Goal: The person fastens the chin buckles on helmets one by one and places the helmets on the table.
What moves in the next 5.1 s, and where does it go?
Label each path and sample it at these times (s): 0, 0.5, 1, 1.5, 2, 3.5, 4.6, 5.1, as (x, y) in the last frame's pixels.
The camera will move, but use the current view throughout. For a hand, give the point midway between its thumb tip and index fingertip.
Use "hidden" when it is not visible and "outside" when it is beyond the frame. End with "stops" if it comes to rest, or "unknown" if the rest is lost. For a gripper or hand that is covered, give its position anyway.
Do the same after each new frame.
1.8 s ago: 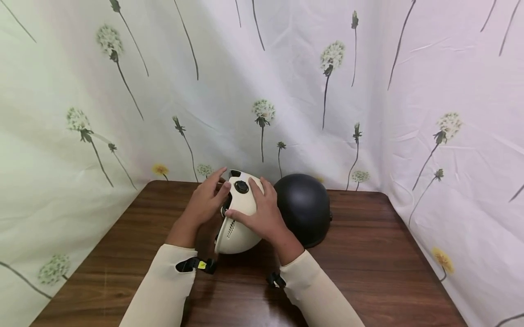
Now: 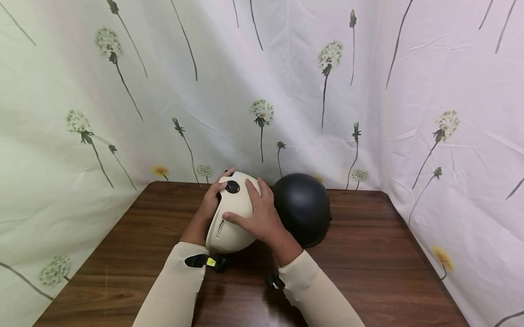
left hand: (220, 176) (206, 175) (200, 177) (194, 181) (182, 183) (213, 182) (204, 182) (202, 183)

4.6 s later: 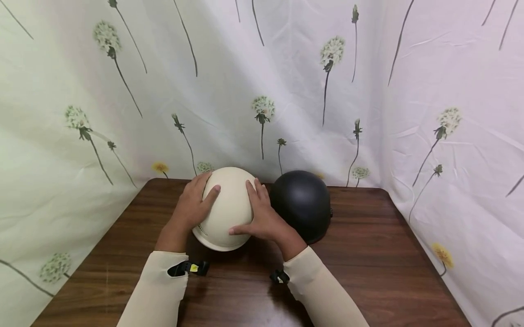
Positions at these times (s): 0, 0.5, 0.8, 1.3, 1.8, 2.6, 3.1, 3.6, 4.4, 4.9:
left hand: (205, 179) (202, 180) (204, 182) (216, 191) (221, 188) (223, 183) (221, 183) (222, 182) (220, 182) (235, 187)
right hand: (228, 204) (228, 204) (230, 201) (232, 201) (247, 195) (288, 194) (302, 202) (310, 207) (317, 212) (316, 212)

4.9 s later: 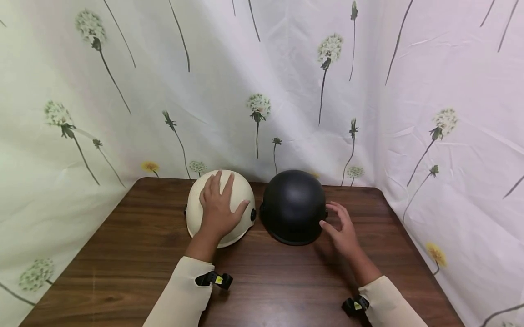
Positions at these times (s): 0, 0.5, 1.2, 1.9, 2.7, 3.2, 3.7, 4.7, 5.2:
black helmet: (293, 207) (293, 207) (294, 207) (301, 209) (311, 213) (313, 210) (316, 213) (286, 205) (289, 206)
left hand: (230, 188) (263, 206) (275, 220) (282, 227) (293, 232) (290, 230) (290, 225) (266, 206) (265, 210)
right hand: (312, 213) (316, 210) (312, 212) (318, 211) (327, 212) (316, 215) (313, 218) (302, 222) (304, 219)

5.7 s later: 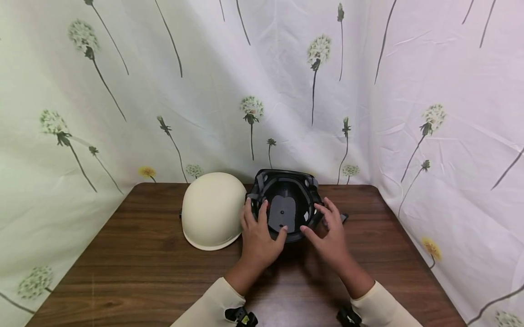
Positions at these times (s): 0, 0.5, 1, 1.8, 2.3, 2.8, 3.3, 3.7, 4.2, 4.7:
left hand: (265, 213) (271, 219) (273, 231) (274, 230) (268, 208) (267, 201) (267, 200) (267, 204) (265, 208) (263, 212)
right hand: (298, 215) (296, 218) (299, 226) (313, 222) (329, 210) (336, 212) (336, 211) (337, 205) (334, 203) (340, 200)

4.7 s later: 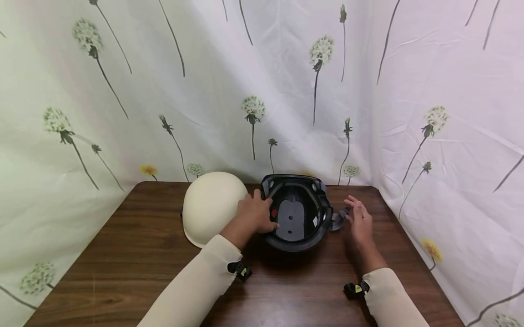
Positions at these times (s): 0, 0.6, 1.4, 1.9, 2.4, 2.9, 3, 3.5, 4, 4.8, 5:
left hand: (264, 211) (260, 208) (260, 195) (261, 190) (263, 183) (263, 194) (262, 196) (257, 190) (255, 186) (259, 192) (260, 192)
right hand: (341, 200) (333, 202) (332, 196) (332, 195) (316, 193) (295, 188) (288, 188) (276, 190) (276, 186) (274, 188) (272, 189)

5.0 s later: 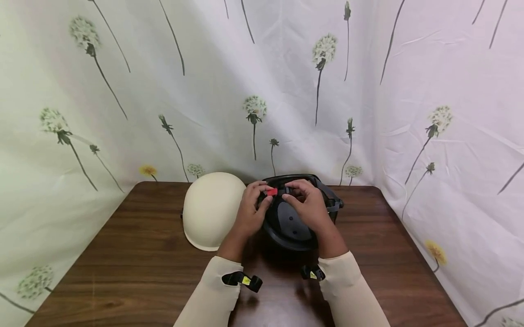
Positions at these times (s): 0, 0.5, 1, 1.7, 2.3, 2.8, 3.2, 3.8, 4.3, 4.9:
right hand: (274, 190) (272, 193) (271, 193) (272, 194) (270, 196) (272, 194) (276, 190) (294, 187) (310, 195) (312, 195)

